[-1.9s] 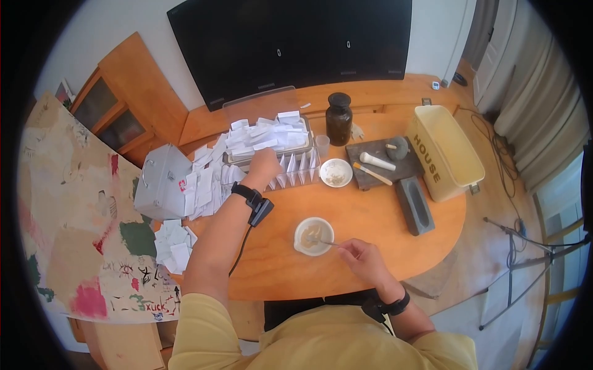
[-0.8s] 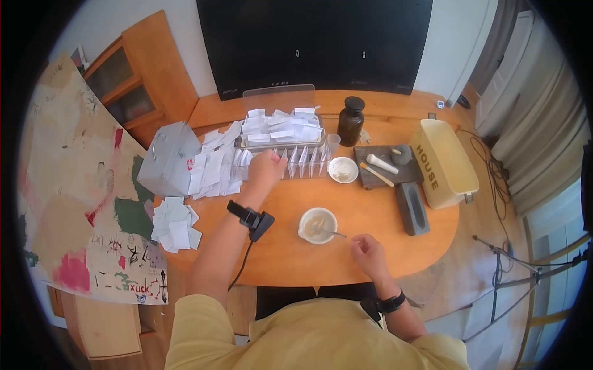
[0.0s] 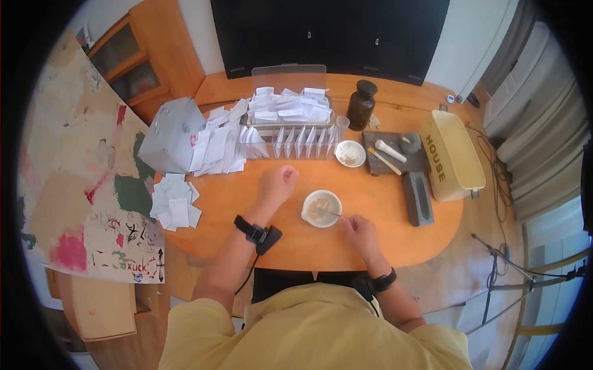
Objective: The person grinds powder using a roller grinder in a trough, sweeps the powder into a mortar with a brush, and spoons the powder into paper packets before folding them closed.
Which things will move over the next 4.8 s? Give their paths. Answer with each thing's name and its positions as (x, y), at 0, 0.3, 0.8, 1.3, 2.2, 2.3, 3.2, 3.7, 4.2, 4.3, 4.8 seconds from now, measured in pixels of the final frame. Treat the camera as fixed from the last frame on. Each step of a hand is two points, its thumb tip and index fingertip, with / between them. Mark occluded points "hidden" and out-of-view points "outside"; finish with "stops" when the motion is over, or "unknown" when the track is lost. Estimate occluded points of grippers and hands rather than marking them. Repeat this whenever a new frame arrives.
left hand: (296, 173)/(293, 175) (301, 133)/(297, 135) (298, 135)/(296, 135) (300, 136)/(293, 136) (296, 133)/(294, 132) (297, 132)/(294, 132) (296, 136)/(293, 132) (300, 136)/(292, 131) (314, 222)/(304, 194) (319, 226)/(307, 189) (328, 227)/(317, 185)
right hand: (342, 219)/(348, 228) (344, 217)/(350, 228) (345, 217)/(350, 226) (344, 218)/(348, 225) (342, 218)/(346, 225) (342, 219)/(346, 224) (341, 219)/(346, 227) (344, 217)/(347, 225) (345, 209)/(347, 210) (346, 209)/(348, 209) (341, 214)/(342, 213)

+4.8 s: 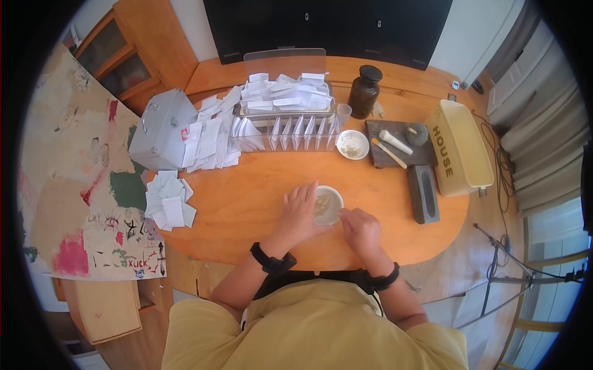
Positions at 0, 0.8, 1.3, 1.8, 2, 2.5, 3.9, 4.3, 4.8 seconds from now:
small metal spoon: (335, 209) (338, 213) (333, 213) (328, 209) (328, 208) (320, 210) (308, 195) (314, 198) (315, 201)
left hand: (328, 226)/(316, 183) (315, 229)/(330, 184) (313, 234)/(329, 184) (324, 231)/(292, 185) (323, 232)/(291, 187) (321, 231)/(290, 187) (305, 227)/(287, 198) (305, 227)/(288, 198) (306, 227)/(291, 200)
right hand: (342, 215)/(343, 214) (347, 215)/(350, 218) (344, 216)/(349, 219) (338, 216)/(341, 216) (339, 215)/(342, 214) (327, 218)/(328, 218) (330, 209)/(316, 201) (331, 207)/(321, 203) (332, 208)/(324, 204)

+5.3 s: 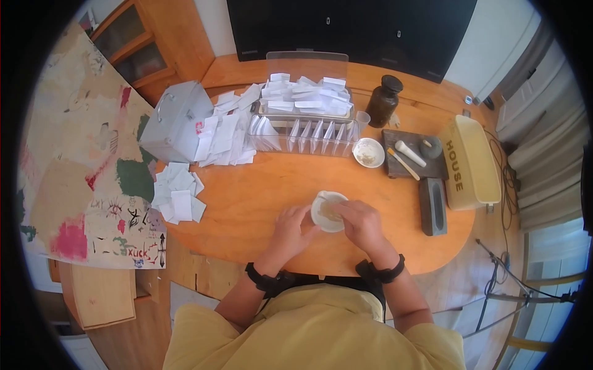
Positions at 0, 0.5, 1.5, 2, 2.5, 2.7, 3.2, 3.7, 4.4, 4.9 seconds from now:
white ceramic mortar: (329, 212) (330, 211) (330, 211) (332, 212) (335, 212) (342, 211) stops
small metal spoon: (327, 201) (332, 209) (332, 202) (343, 212) (343, 211) (346, 209) (351, 216) (354, 216) (356, 213) (353, 220)
white paper packet: hidden hidden hidden hidden hidden hidden hidden (230, 138) (257, 158) (312, 215)
left hand: (317, 228)/(311, 207) (318, 228)/(311, 207) (319, 228)/(311, 208) (324, 234)/(313, 197) (326, 232)/(337, 187) (340, 234)/(331, 189) (238, 136)/(224, 132) (241, 135)/(223, 132) (265, 174)/(249, 152) (312, 231)/(306, 202)
right hand: (345, 214)/(334, 207) (348, 216)/(340, 209) (348, 214)/(342, 209) (356, 220)/(352, 214) (358, 219)/(353, 214) (359, 218)/(356, 213) (366, 228)/(363, 223) (366, 228)/(365, 221) (369, 219)/(366, 217) (370, 219)/(363, 219)

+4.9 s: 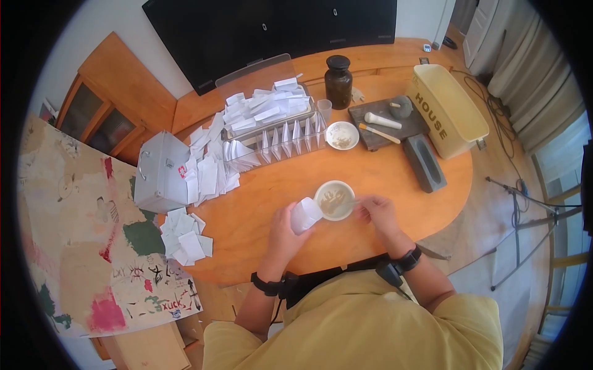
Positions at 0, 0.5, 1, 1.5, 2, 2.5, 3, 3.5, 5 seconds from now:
small metal spoon: (347, 204) (330, 208) (353, 194) (347, 205) (332, 207) (349, 200) stops
white paper packet: (306, 214) (314, 214) (303, 214) (304, 214) (310, 214) (298, 208) (304, 207) (318, 215) (269, 131)
left hand: (312, 229)/(296, 204) (321, 229)/(305, 203) (310, 228)/(292, 205) (311, 228)/(293, 206) (318, 228)/(301, 204) (315, 221)/(293, 205) (324, 216)/(304, 204) (301, 209)/(303, 206) (264, 133)/(262, 127)
right hand: (363, 199)/(356, 200) (344, 206)/(340, 205) (367, 196)/(364, 193) (359, 201)/(353, 203) (350, 205)/(345, 203) (360, 199)/(356, 197) (326, 233)/(326, 215) (330, 218)/(330, 225) (344, 226)/(342, 231)

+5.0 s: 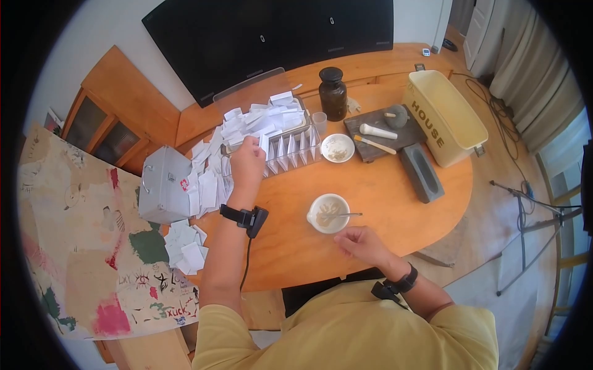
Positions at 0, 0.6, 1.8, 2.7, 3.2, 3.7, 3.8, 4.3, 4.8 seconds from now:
small metal spoon: (343, 215) (343, 215) (342, 214) (341, 209) (341, 218) (324, 222) (337, 212) (341, 217) (323, 227)
white paper packet: hidden hidden hidden (222, 194) (293, 227) (305, 227) (300, 225) (296, 229) (304, 230)
left hand: (258, 149)/(256, 143) (258, 147)/(260, 142) (237, 161)/(235, 162) (232, 200)/(212, 195) (300, 239)/(283, 217) (310, 239)/(295, 217) (306, 239)/(290, 217) (303, 241)/(286, 220) (310, 243)/(295, 220)
right hand: (336, 239)/(335, 244) (337, 238)/(336, 242) (354, 215)/(364, 207) (356, 210)/(353, 207) (355, 213)/(349, 215) (338, 222)/(333, 220) (348, 214)/(343, 211) (350, 214)/(346, 216) (340, 225)/(334, 223)

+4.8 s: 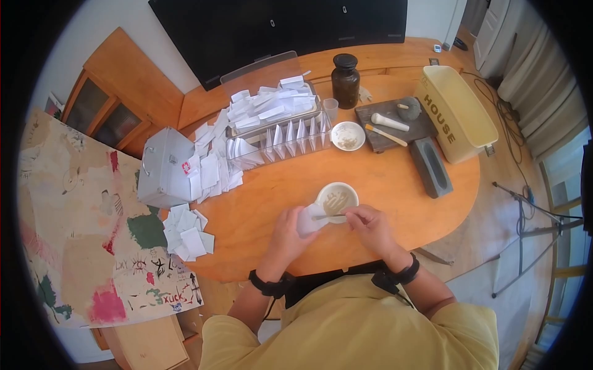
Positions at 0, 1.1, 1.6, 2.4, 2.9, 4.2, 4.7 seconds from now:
small metal spoon: (331, 216) (349, 208) (350, 203) (338, 207) (350, 202) (352, 207) (352, 207)
white paper packet: (311, 218) hidden (308, 218) (306, 216) (306, 215) (322, 229) (257, 146)
right hand: (349, 215)/(344, 212) (365, 204)/(359, 206) (363, 203)/(359, 201) (359, 207)/(353, 208) (364, 205)/(360, 202) (332, 225)/(329, 231) (338, 229)/(336, 233)

